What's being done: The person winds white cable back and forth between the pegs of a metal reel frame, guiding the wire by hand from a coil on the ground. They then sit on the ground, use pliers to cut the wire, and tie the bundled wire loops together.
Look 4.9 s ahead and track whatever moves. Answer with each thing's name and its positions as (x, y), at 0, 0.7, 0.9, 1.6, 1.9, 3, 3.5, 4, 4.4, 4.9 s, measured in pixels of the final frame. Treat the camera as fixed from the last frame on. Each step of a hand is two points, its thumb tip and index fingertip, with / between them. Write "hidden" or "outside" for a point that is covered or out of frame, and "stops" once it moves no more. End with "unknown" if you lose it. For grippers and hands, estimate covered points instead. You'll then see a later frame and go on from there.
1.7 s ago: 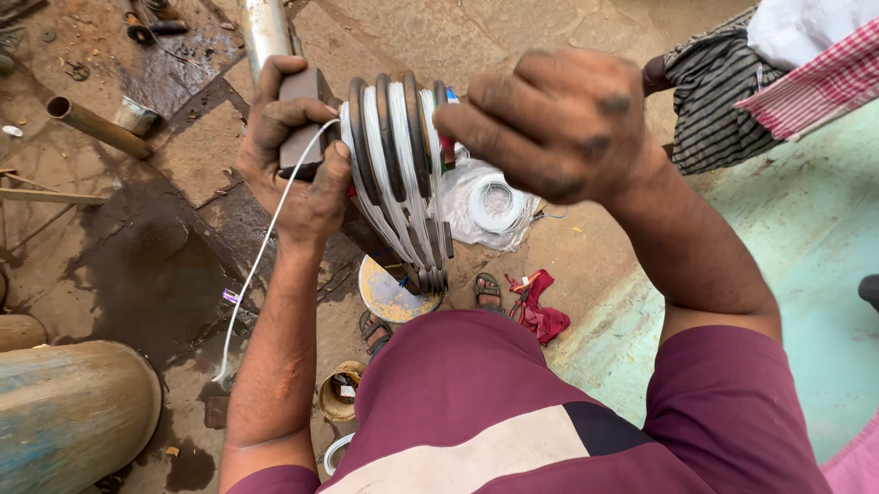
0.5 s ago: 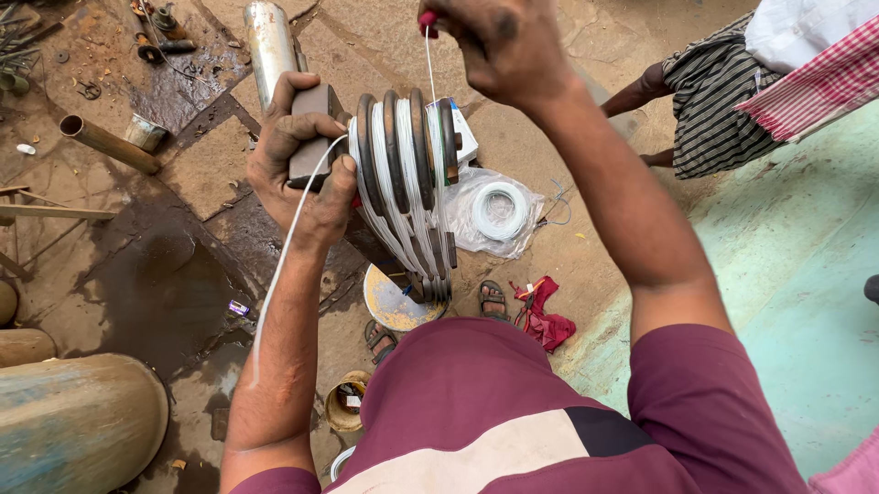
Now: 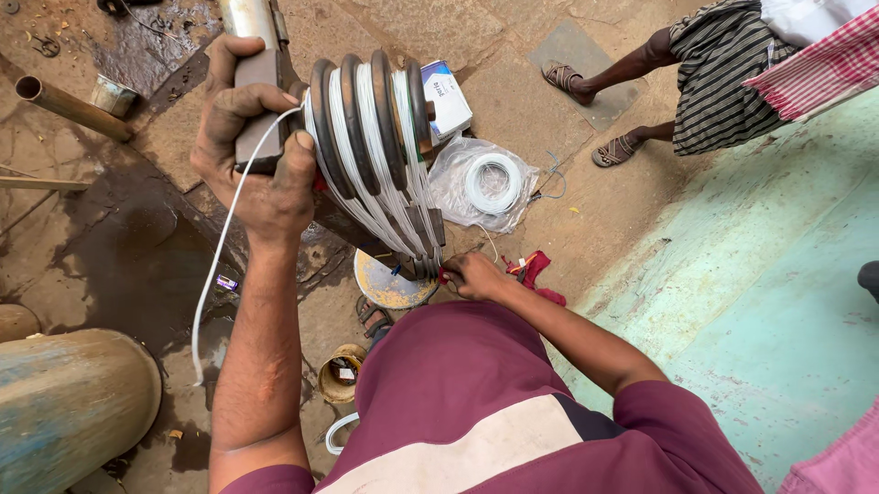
metal reel frame: (360, 154) (383, 175) (378, 174) (382, 157) (383, 171) (376, 164) (367, 138) (379, 158) (356, 138) (376, 151)
white cable: (411, 151) (437, 155) (436, 166) (434, 124) (441, 150) (427, 152) (416, 130) (430, 144) (404, 125) (430, 154)
small red cloth scrap: (446, 276) hidden hidden (432, 4) hidden hidden hidden hidden (445, 265) (419, 89)
left hand: (313, 140)/(295, 106) (345, 156)/(330, 125) (341, 161)/(327, 130) (345, 128)/(330, 97) (348, 155)/(330, 127) (335, 143)/(320, 113) (321, 104)/(303, 70) (338, 134)/(324, 105) (307, 114)/(293, 82) (339, 113)/(322, 81)
right hand: (449, 276)/(441, 264) (430, 135)/(431, 122) (445, 258)/(445, 256) outside (445, 234)/(436, 229) (441, 231)/(436, 229) (468, 228)/(449, 214) (426, 103)/(425, 105) (451, 268)/(446, 258) (440, 83)/(422, 67)

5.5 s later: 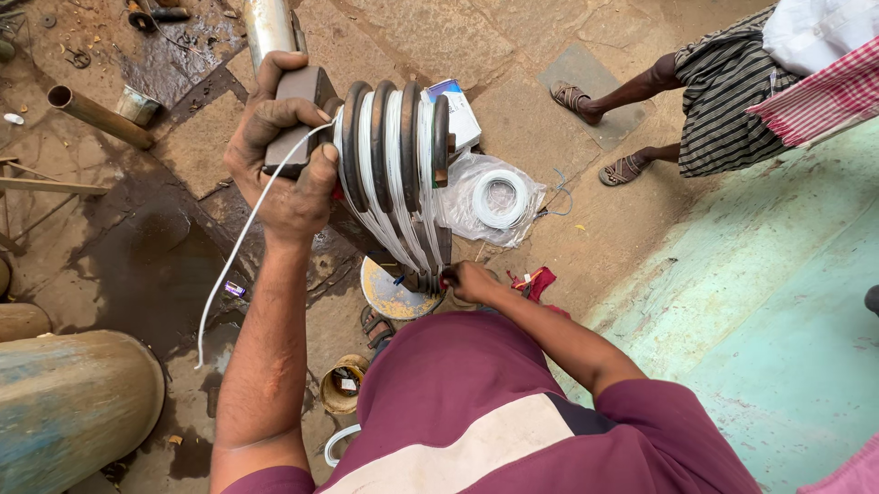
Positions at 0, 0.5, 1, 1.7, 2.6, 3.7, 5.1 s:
metal reel frame: (378, 172) (373, 151) (385, 175) (387, 160) (383, 184) (393, 179) (380, 168)
white cable: (426, 165) (423, 139) (432, 162) (437, 135) (419, 186) (443, 162) (427, 153)
small red cloth scrap: (438, 211) (444, 285) (440, 235) (435, 164) (452, 208) hidden (449, 290)
left hand: (337, 150)/(322, 118) (334, 110)/(319, 83) (347, 158)/(333, 129) (353, 122)/(340, 95) (344, 166)/(332, 132) (363, 153)/(347, 125) (340, 142)/(326, 110)
right hand: (449, 280)/(445, 275) (478, 283)/(451, 261) (434, 185)/(438, 175) (465, 160)/(452, 145) (450, 202)/(443, 200) (439, 140)/(445, 138) (455, 292)/(450, 281)

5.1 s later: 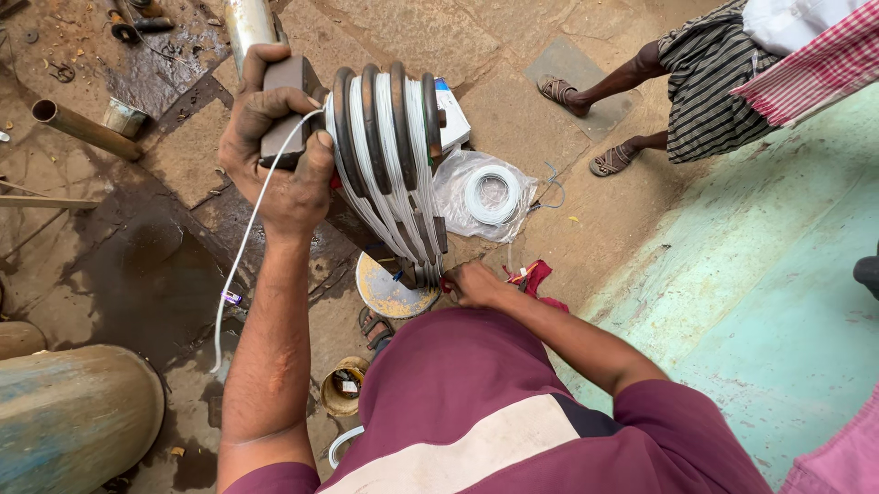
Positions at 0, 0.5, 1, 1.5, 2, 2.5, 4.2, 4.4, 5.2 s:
metal reel frame: (371, 162) (383, 156) (372, 163) (375, 151) (379, 170) (372, 154) (384, 155) (391, 159) (355, 121)
white cable: (418, 151) (428, 131) (418, 154) (420, 133) (429, 153) (418, 136) hidden (436, 141) (401, 125)
small red cloth scrap: (446, 285) (433, 168) (441, 215) (448, 253) (451, 265) (454, 274) hidden outside (456, 277)
left hand: (330, 138)/(315, 107) (344, 124)/(332, 97) (331, 144)/(317, 114) (335, 117)/(318, 90) (342, 151)/(330, 127) (329, 126)/(311, 96) (346, 131)/(330, 107) (352, 140)/(337, 119) (312, 94)/(295, 65)
right hand: (452, 288)/(447, 277) (449, 158)/(439, 139) (434, 238)/(436, 235) (478, 257)/(462, 235) (423, 124)/(425, 114) (462, 277)/(453, 265) unknown

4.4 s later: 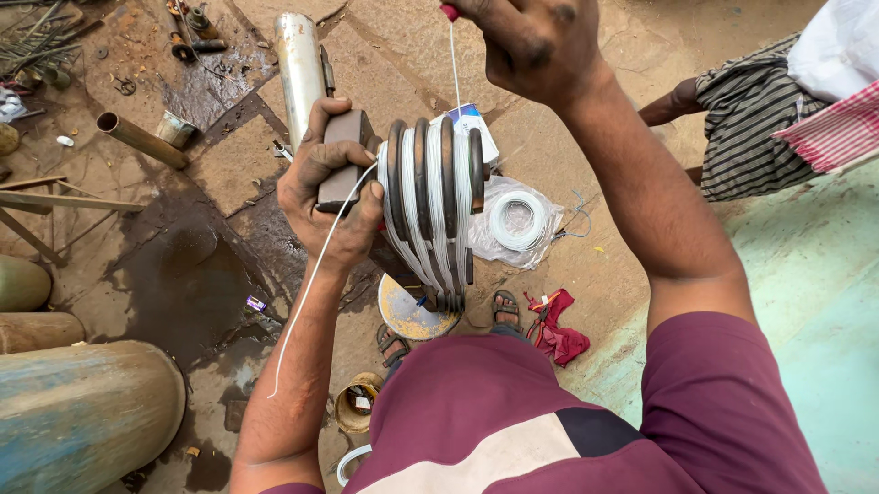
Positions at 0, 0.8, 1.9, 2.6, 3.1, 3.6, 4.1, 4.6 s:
metal reel frame: (416, 199) (385, 160) (390, 182) (396, 178) (411, 183) (418, 187) (405, 191) (408, 205)
white cable: (461, 178) (429, 154) (439, 173) (446, 166) (463, 184) (466, 180) (454, 188) (460, 205)
small red cloth scrap: (449, 11) (474, 306) (462, 311) (478, 329) (499, 322) (517, 314) (451, 148) hidden
left hand: (381, 181)/(367, 158) (346, 136)/(333, 105) (351, 157)/(341, 127) (355, 155)/(346, 132) (379, 162)/(368, 135) (382, 167)/(369, 136) (373, 165)/(361, 138) (376, 194)/(362, 162)
right hand: (507, 5)/outside (487, 310)/(477, 297) (462, 304)/(456, 300) (475, 327)/(477, 325) (496, 324)/(500, 316) (543, 320)/(522, 298) (480, 155)/(460, 138) (468, 236)/(457, 229)

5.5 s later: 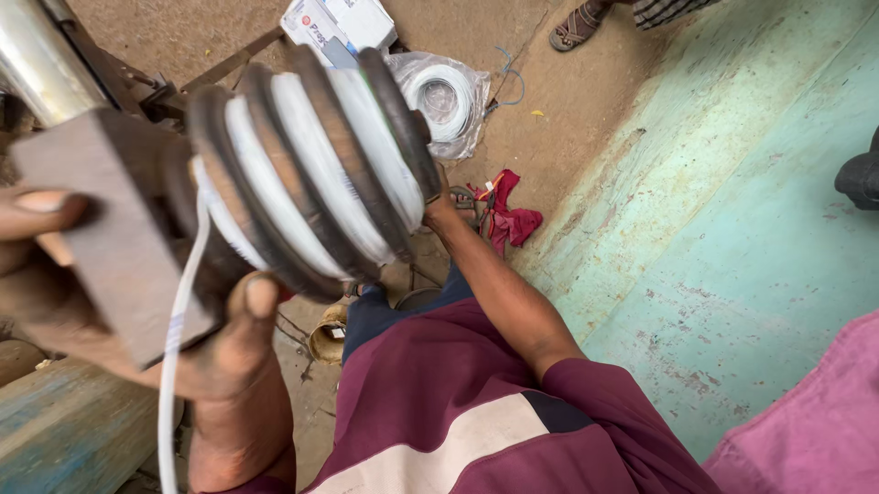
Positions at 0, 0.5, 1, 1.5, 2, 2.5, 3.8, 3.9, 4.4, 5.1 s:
metal reel frame: (282, 185) (354, 214) (349, 219) (317, 197) (378, 104) (397, 75) (381, 111) (372, 121) (304, 270) (324, 294)
white cable: (378, 144) (340, 220) (296, 232) (305, 120) (416, 95) (449, 73) (425, 101) (409, 114) (333, 245) (360, 291)
small red cloth scrap: hidden (427, 158) (412, 174) (403, 143) hidden hidden hidden hidden (376, 198) (413, 227)
round yellow and grey stool: (342, 240) (342, 240) (342, 240) (342, 240) (346, 225) (282, 236) (235, 296) stops
left hand: (271, 278)/(94, 235) (339, 258)/(278, 254) (309, 213)/(266, 204) (332, 221)/(292, 202) (304, 232)/(309, 223) (234, 247)/(246, 243) (263, 240)/(218, 225) (341, 268)/(286, 232) (275, 340)/(257, 311) (289, 359)/(289, 337)
right hand: (390, 156)/(379, 150) (423, 150)/(417, 151) (414, 173)/(410, 172) (404, 139)/(403, 133) (424, 125)/(421, 124) (433, 120)/(429, 120) (414, 126)/(412, 125) (405, 133)/(405, 128) (368, 198)/(372, 188) (413, 224)/(410, 225)

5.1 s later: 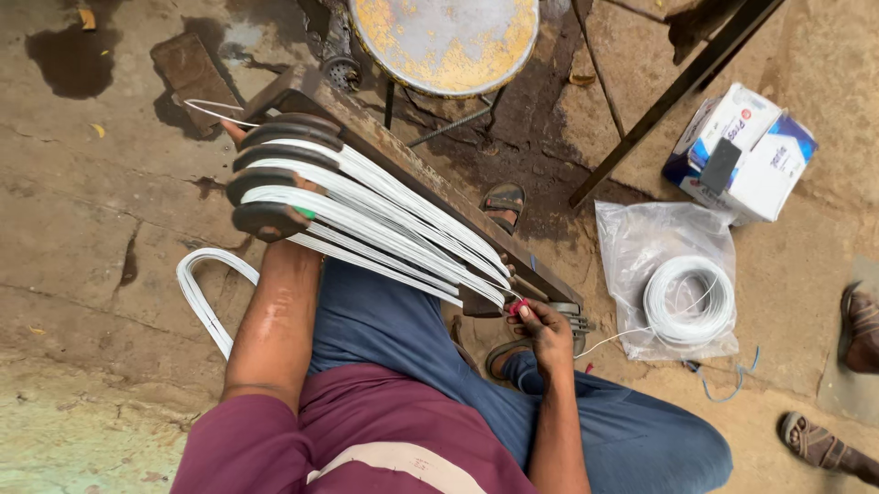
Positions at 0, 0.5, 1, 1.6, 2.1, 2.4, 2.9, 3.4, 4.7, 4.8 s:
metal reel frame: (391, 192) (371, 208) (387, 199) (388, 197) (312, 190) (319, 206) (319, 207) (333, 192) (355, 195) (361, 196)
white cable: (385, 247) (344, 261) (386, 269) (354, 239) (283, 234) (293, 246) (287, 252) (292, 231) (327, 235) (334, 231)
small red cloth scrap: (516, 309) (496, 315) (509, 329) (518, 215) (494, 208) (472, 183) (584, 385) (467, 455) hidden hidden
left hand: (258, 146)/(304, 141) (164, 119)/(210, 117) (327, 284)/(357, 250) (381, 284)/(385, 269) (354, 302)/(382, 279) (352, 300)/(381, 267) (363, 289)/(381, 269) (362, 277)/(382, 257) (389, 278)/(393, 267) (388, 278)/(405, 262)
right hand: (523, 308)/(515, 302) (499, 313)/(497, 310) (508, 322)/(505, 328) (521, 203)/(523, 201) (498, 193)/(497, 194) (480, 171)/(481, 172) (604, 451)/(605, 436) outside/(492, 465) (572, 382)/(566, 383) (612, 369)/(608, 368)

